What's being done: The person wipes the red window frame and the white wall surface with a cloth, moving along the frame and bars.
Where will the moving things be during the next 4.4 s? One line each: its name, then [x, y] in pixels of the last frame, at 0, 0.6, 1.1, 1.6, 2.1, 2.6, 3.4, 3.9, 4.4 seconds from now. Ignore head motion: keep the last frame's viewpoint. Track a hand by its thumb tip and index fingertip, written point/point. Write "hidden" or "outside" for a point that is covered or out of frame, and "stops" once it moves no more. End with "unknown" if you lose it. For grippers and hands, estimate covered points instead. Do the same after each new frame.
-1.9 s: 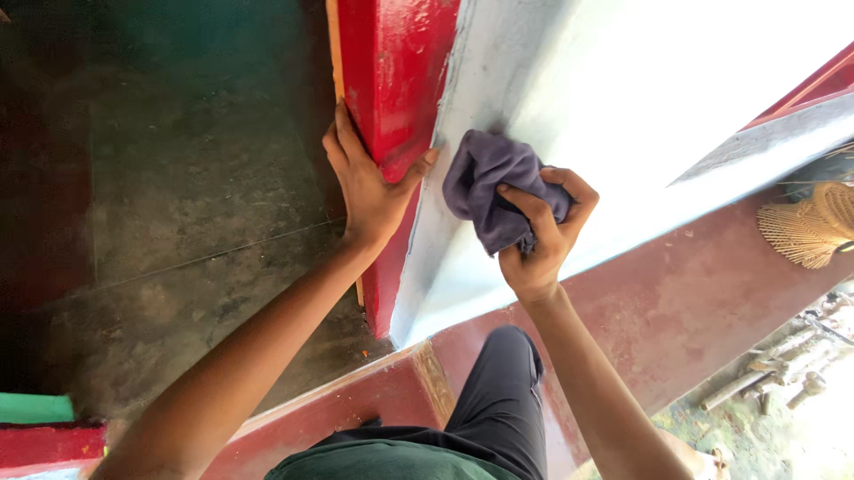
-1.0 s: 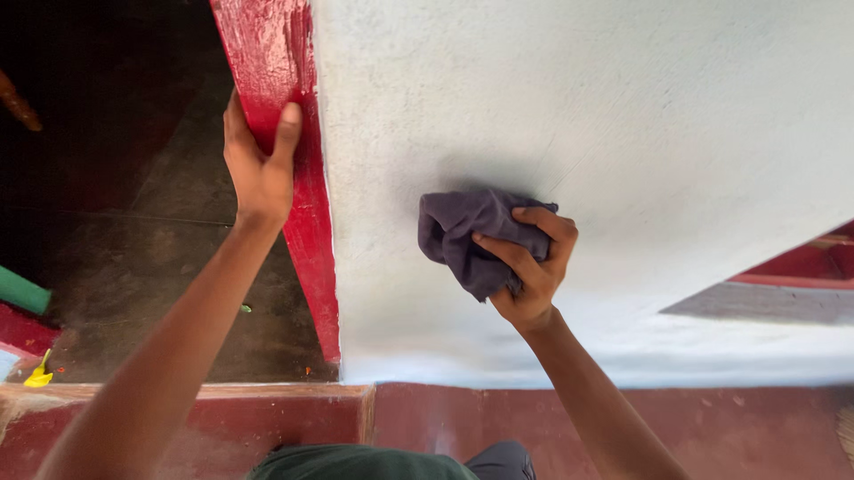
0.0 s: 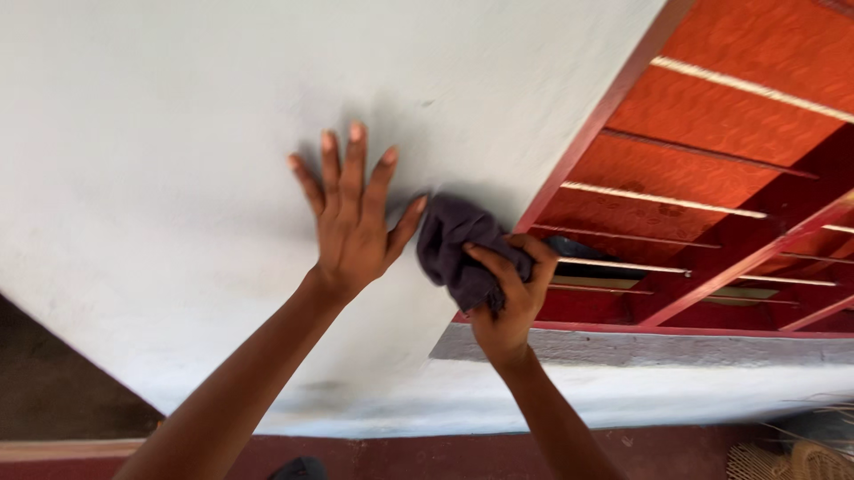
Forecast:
dark purple cloth: [464, 251] [452, 251] [519, 219] [638, 92] outside hidden hidden hidden hidden
left hand: [421, 192]/[387, 143] [402, 211]/[364, 156] [491, 217]/[507, 189] [589, 97]/[617, 21] outside unknown
right hand: [472, 276]/[469, 247] [458, 272]/[461, 245] [505, 242]/[533, 216] [593, 144]/[652, 97] outside unknown

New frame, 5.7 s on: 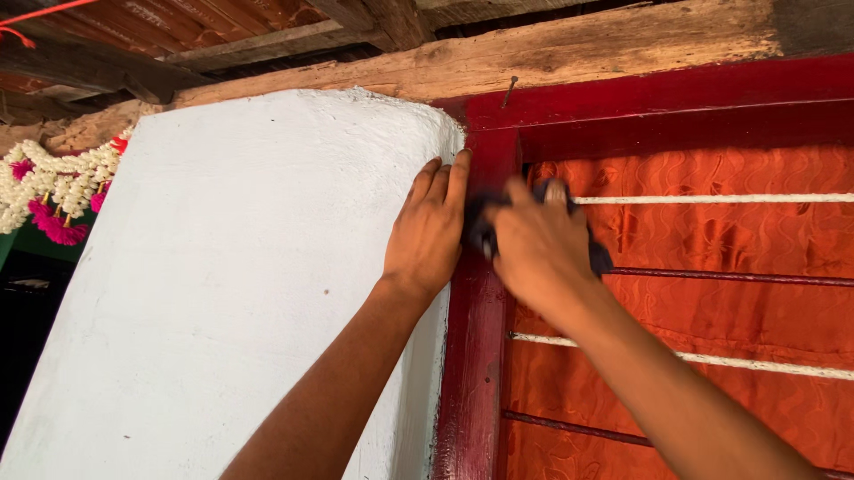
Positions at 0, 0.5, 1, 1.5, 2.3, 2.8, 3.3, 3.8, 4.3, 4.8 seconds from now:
dark purple cloth: [520, 219] [513, 245] [489, 196] [490, 295] [450, 385] [452, 266] [430, 388] [456, 333] [478, 339] [459, 442]
left hand: [438, 220]/[460, 147] [450, 237]/[470, 183] [443, 267]/[459, 222] [428, 271]/[455, 236] [397, 299]/[419, 234] [389, 290]/[393, 230] [393, 291]/[386, 232] [409, 342]/[400, 278] [412, 368]/[415, 305] [411, 386]/[411, 322]
right hand: [505, 263]/[491, 230] [477, 297]/[468, 248] [485, 258]/[471, 204] [486, 349]/[481, 296] [429, 433]/[440, 382] [429, 321]/[430, 263] [430, 431]/[424, 385] [439, 394]/[438, 334] [467, 371]/[478, 338] outside/[432, 450]

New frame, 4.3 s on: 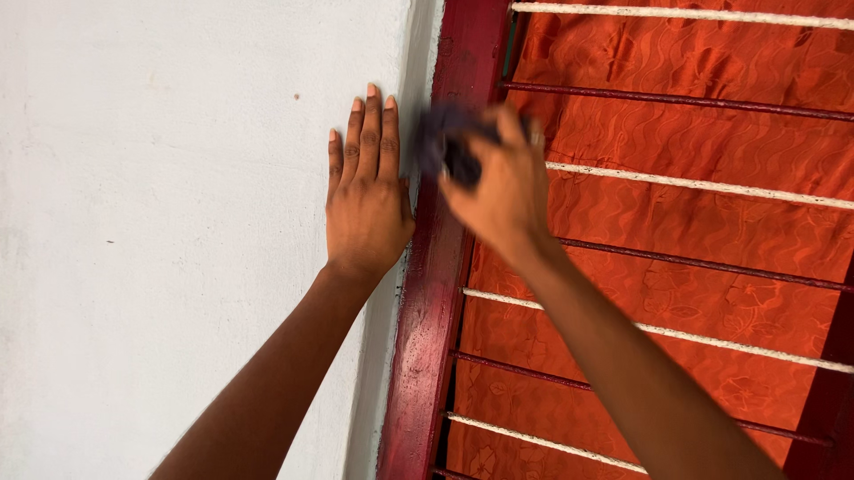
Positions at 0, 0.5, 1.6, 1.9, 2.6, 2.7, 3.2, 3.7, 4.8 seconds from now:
dark purple cloth: [456, 141] [441, 239] [454, 238] [461, 168] [459, 198] [451, 213] [453, 263] [450, 354] [444, 385]
left hand: [389, 175]/[384, 101] [390, 192]/[382, 122] [401, 218]/[390, 155] [403, 223]/[392, 163] [403, 240]/[390, 186] [405, 243]/[390, 189] [409, 260]/[397, 211] [409, 263]/[398, 212] [408, 275]/[396, 227]
right hand: [446, 174]/[456, 141] [415, 291]/[416, 247] [445, 272]/[447, 239] [435, 227]/[437, 166] [445, 257]/[445, 204] [435, 272]/[433, 216] [449, 316]/[441, 264] [456, 402]/[427, 356] [446, 426]/[419, 375]

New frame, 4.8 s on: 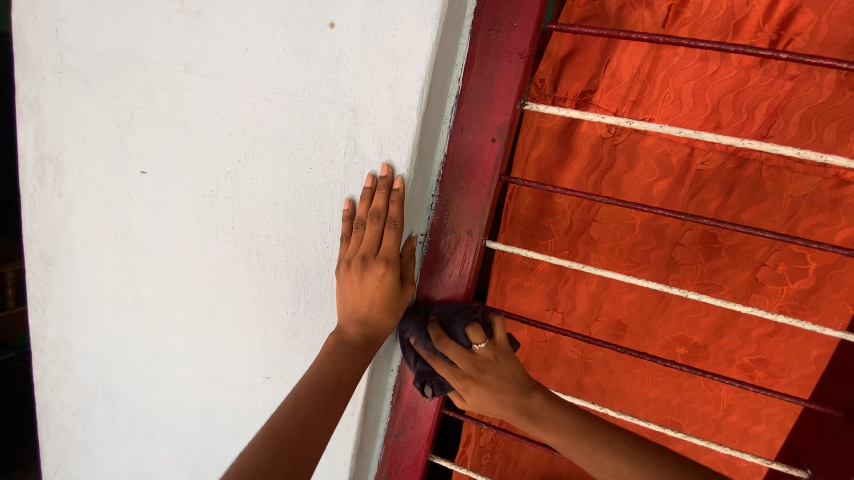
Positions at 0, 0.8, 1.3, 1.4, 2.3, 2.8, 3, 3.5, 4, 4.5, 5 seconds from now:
dark purple cloth: [443, 341] [431, 381] [464, 245] [457, 340] [465, 373] [478, 296] [466, 372] [469, 364] [464, 415] [480, 360] outside
left hand: [409, 232]/[397, 179] [410, 245]/[401, 194] [410, 257]/[402, 203] [419, 269]/[411, 218] [420, 289]/[421, 240] [423, 310]/[423, 261] [423, 316]/[420, 269] [422, 327]/[421, 279] [422, 354]/[427, 306] [422, 392]/[426, 344] [426, 426]/[440, 377]
right hand: [444, 380]/[418, 332] [426, 427]/[411, 382] [457, 302]/[450, 246] [443, 394]/[436, 338] [451, 419]/[442, 374] [477, 341]/[457, 294] [449, 425]/[445, 377] [462, 411]/[457, 363] [456, 469]/[444, 420] [478, 409]/[463, 360] outside

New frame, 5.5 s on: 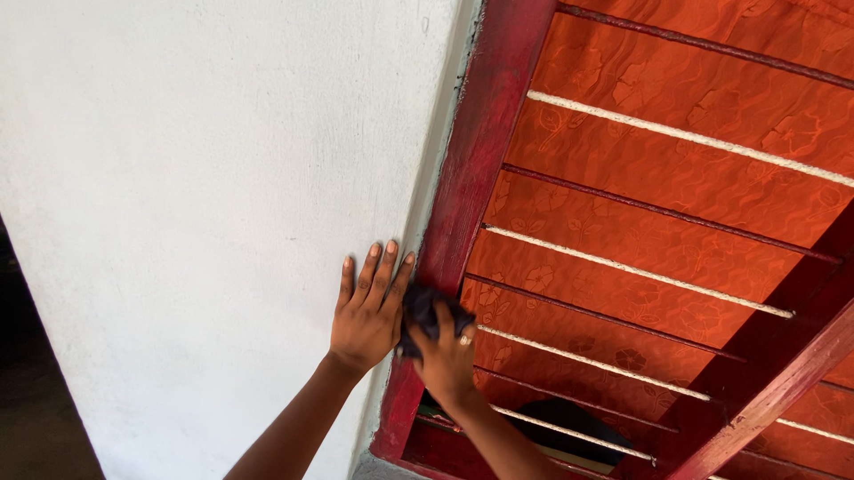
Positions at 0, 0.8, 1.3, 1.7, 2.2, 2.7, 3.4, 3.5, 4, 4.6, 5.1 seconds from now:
dark purple cloth: [430, 315] [420, 336] [425, 313] [403, 389] [407, 382] [392, 419] [392, 440] [395, 439] [416, 401] [515, 81] outside
left hand: [396, 295]/[409, 257] [392, 312]/[385, 274] [392, 315]/[383, 278] [388, 314]/[376, 277] [387, 326]/[374, 289] [387, 338]/[378, 302] [383, 341]/[375, 306] [383, 340]/[376, 306] [375, 337]/[374, 297] [492, 5]/outside outside
right hand: [417, 358]/[411, 325] [413, 375]/[404, 345] [420, 360]/[412, 316] [398, 414]/[390, 390] [408, 405]/[386, 381] [396, 450]/[375, 419] [394, 463]/[374, 447] [395, 461]/[379, 446] [393, 389]/[393, 376] [492, 75]/[486, 22] outside

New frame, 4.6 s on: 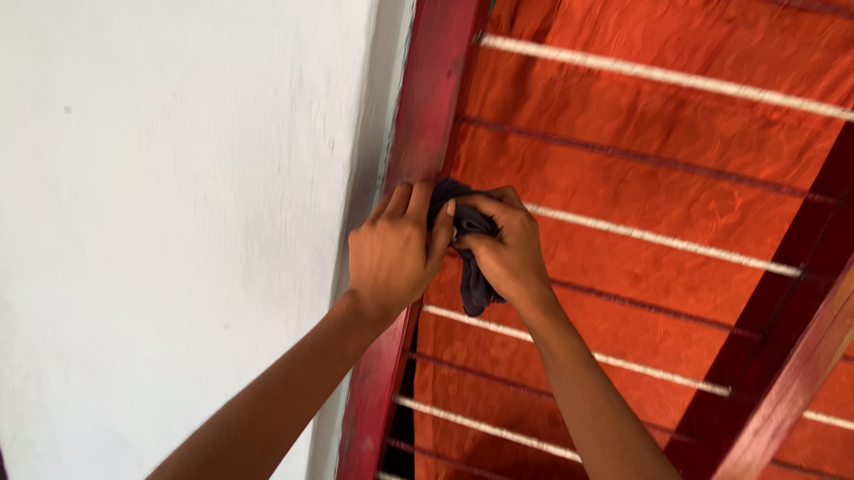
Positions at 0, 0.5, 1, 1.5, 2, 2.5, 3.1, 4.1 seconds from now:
dark purple cloth: [470, 243] outside [450, 22] outside outside outside outside outside
left hand: [448, 207]/[427, 198] [425, 61]/outside [414, 16]/outside outside [408, 7]/outside [405, 9]/outside [395, 13]/outside [385, 8]/outside
right hand: [457, 238]/[450, 209] [478, 20]/outside [438, 19]/[455, 11] outside outside outside outside outside

